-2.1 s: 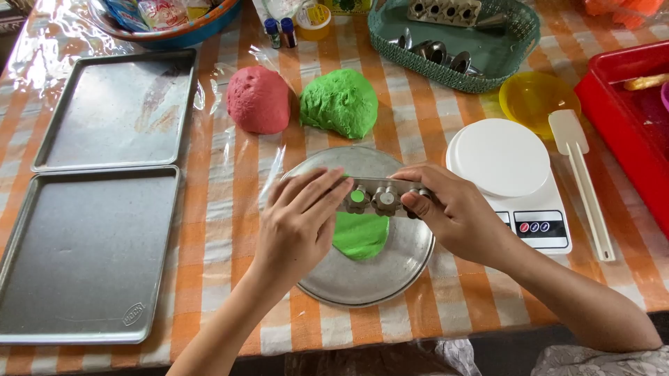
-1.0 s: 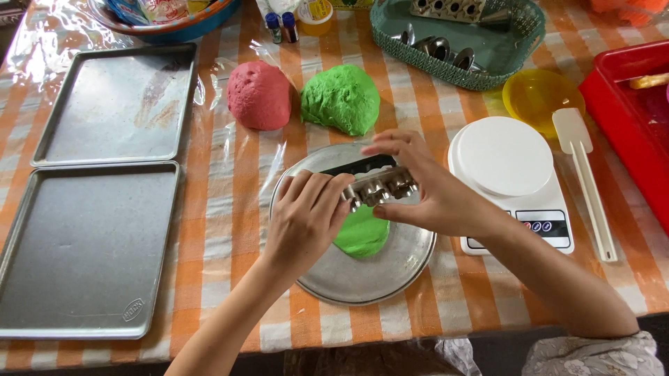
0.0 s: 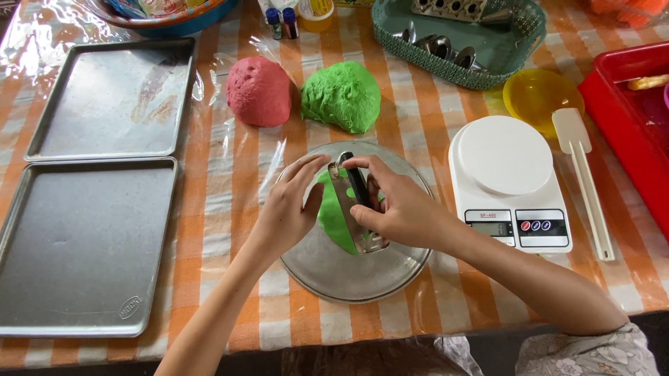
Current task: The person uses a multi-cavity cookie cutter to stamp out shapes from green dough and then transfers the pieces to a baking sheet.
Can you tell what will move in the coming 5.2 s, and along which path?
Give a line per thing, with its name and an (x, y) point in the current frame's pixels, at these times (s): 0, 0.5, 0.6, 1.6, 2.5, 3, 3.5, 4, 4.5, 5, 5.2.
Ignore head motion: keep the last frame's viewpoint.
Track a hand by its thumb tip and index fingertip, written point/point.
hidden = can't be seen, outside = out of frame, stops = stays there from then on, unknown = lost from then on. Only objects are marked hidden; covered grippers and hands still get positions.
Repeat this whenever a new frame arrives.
left hand: (319, 185)/(330, 158) (328, 186)/(337, 159) (327, 184)/(336, 158) (336, 169)/(349, 147) (371, 263)/(351, 167) (366, 262)/(349, 170) (364, 261)/(349, 171) (367, 259)/(353, 169) (380, 239)/(352, 171) (371, 243)/(349, 171) (372, 246)/(349, 171)
right hand: (355, 215)/(343, 166) (346, 219)/(337, 176) (346, 218)/(337, 176) (367, 194)/(354, 182) (361, 228)/(347, 184) (353, 233)/(344, 185) (355, 234)/(349, 190) (387, 169)/(373, 171) (380, 186)/(365, 185) (376, 188)/(364, 186) (375, 192)/(362, 186)

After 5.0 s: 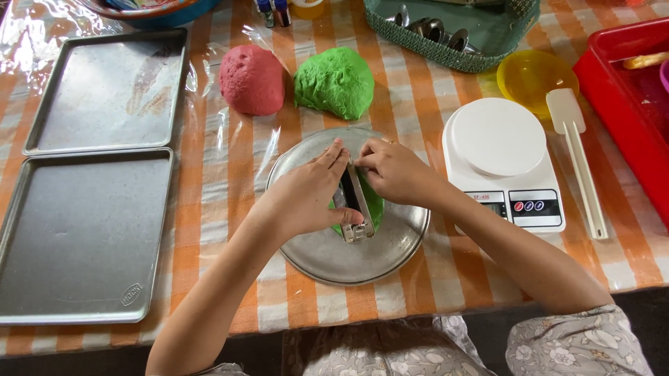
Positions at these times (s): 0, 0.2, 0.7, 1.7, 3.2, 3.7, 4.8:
piece of green dough: (374, 204) (373, 203) (372, 205) (373, 199) (365, 172) (386, 156) (435, 180)
right hand: (368, 172)/(357, 171) (368, 176)/(355, 171) (362, 188)/(358, 169) (371, 205)/(363, 185) (366, 187)/(353, 159) (381, 138)/(375, 127) (427, 193)/(409, 180)

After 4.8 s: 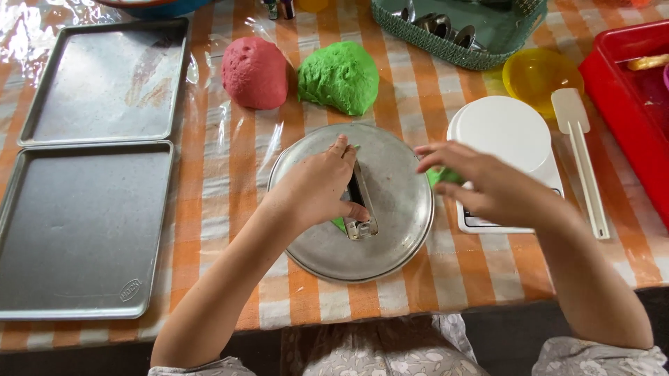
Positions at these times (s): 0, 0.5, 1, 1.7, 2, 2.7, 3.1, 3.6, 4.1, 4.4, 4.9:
piece of green dough: (443, 178) (501, 131) (510, 137) stops
flattened piece of green dough: (339, 222) (339, 222) (339, 222) (339, 222) (339, 222) (325, 189) (324, 187) (323, 192) (325, 208) (329, 235) (334, 242)
left hand: (367, 224)/(353, 147) (369, 224)/(353, 148) (368, 229)/(347, 152) (369, 226)/(346, 153) (371, 225)/(351, 152) (312, 158)/(342, 145) (325, 171)/(317, 162) (336, 207)/(323, 182) (332, 225)/(326, 200) (330, 249)/(329, 228) (349, 241)/(339, 235)
right hand: (434, 191)/(416, 177) (497, 125)/(494, 113) (383, 147)/(369, 130) (340, 132)/(316, 128) (356, 158)/(349, 159) (342, 185)/(340, 184) (341, 184)/(339, 183) (341, 183)/(339, 184) (341, 184)/(341, 186) (341, 183)/(344, 187) (341, 185)/(348, 190)

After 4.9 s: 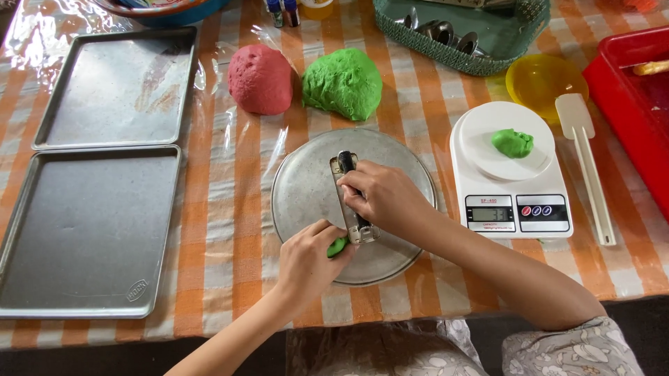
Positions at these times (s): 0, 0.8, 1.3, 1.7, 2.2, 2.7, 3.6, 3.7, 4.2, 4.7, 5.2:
flattened piece of green dough: (337, 247) (334, 187) (377, 153) (524, 111) (517, 125) stops
left hand: (352, 245)/(342, 239) (314, 156)/(329, 154) (375, 154)/(350, 138) (374, 181)/(369, 151) (371, 187)/(371, 160) (365, 185)/(368, 163) (361, 187)/(366, 166) (363, 186)/(367, 166) (367, 186)/(366, 169) stops
right hand: (343, 189)/(350, 194) (348, 187)/(355, 197) (369, 184)/(360, 109) (532, 128)/(521, 105) (481, 175)/(457, 168) (386, 251)/(385, 239) (392, 236)/(393, 231) (389, 247)/(392, 242) (352, 254)/(345, 252) (356, 249)/(360, 254) (393, 227)/(386, 235)

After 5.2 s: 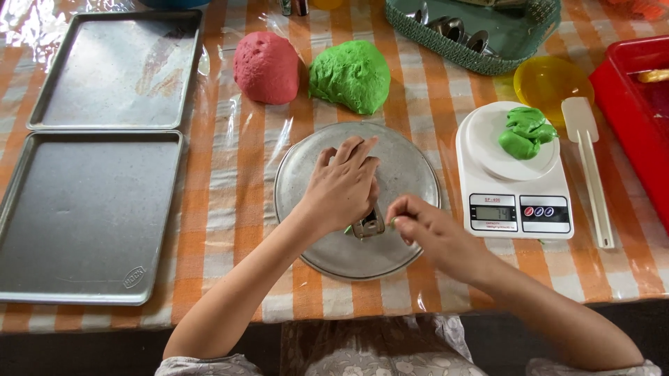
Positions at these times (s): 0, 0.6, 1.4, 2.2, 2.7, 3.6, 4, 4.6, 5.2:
left hand: (371, 182)/(371, 167) (375, 181)/(370, 173) (351, 164)/(371, 155) (345, 215)/(342, 212) (342, 239)/(352, 240) (356, 235)/(351, 236) (354, 235)/(350, 236) (374, 186)/(375, 181) (372, 151)/(376, 141)
right hand: (399, 222)/(391, 229) (533, 140)/(518, 124) (400, 226)/(361, 211) (391, 226)/(357, 212) (389, 226)/(357, 211) (391, 227)/(356, 212) (390, 234)/(353, 210) (394, 199)/(381, 153) (538, 113)/(544, 113)

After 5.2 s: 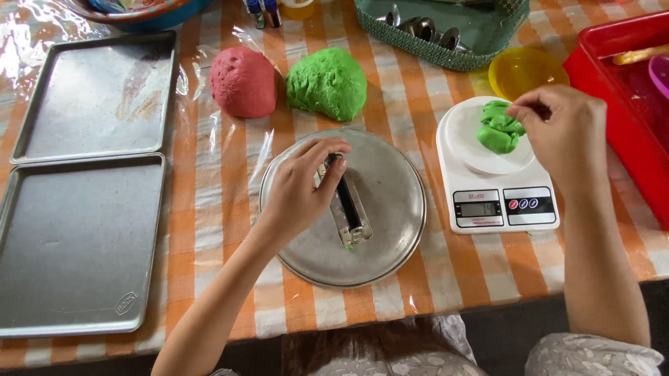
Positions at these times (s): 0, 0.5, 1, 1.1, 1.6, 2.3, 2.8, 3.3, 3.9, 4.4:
metal multi-cavity cookie cutter with black handle: (346, 200) (346, 200) (346, 200) (346, 200) (346, 200) (346, 200) (336, 198) (357, 164) (352, 187) (349, 196)
left hand: (343, 161)/(348, 150) (356, 183)/(352, 150) (354, 183)/(351, 157) (355, 182)/(352, 157) (355, 181)/(353, 160) (310, 172)/(318, 146) (337, 253)/(313, 169) (334, 254)/(308, 170) (312, 209)/(306, 166) (318, 174)/(321, 174)
right hand: (509, 108)/(515, 107) (452, 144)/(455, 148) (356, 248)/(342, 243) (350, 250)/(322, 244) (427, 186)/(423, 178) (459, 122)/(450, 102) (324, 184)/(320, 152) (353, 136)/(343, 109) (341, 154)/(332, 139) (337, 159)/(328, 143)

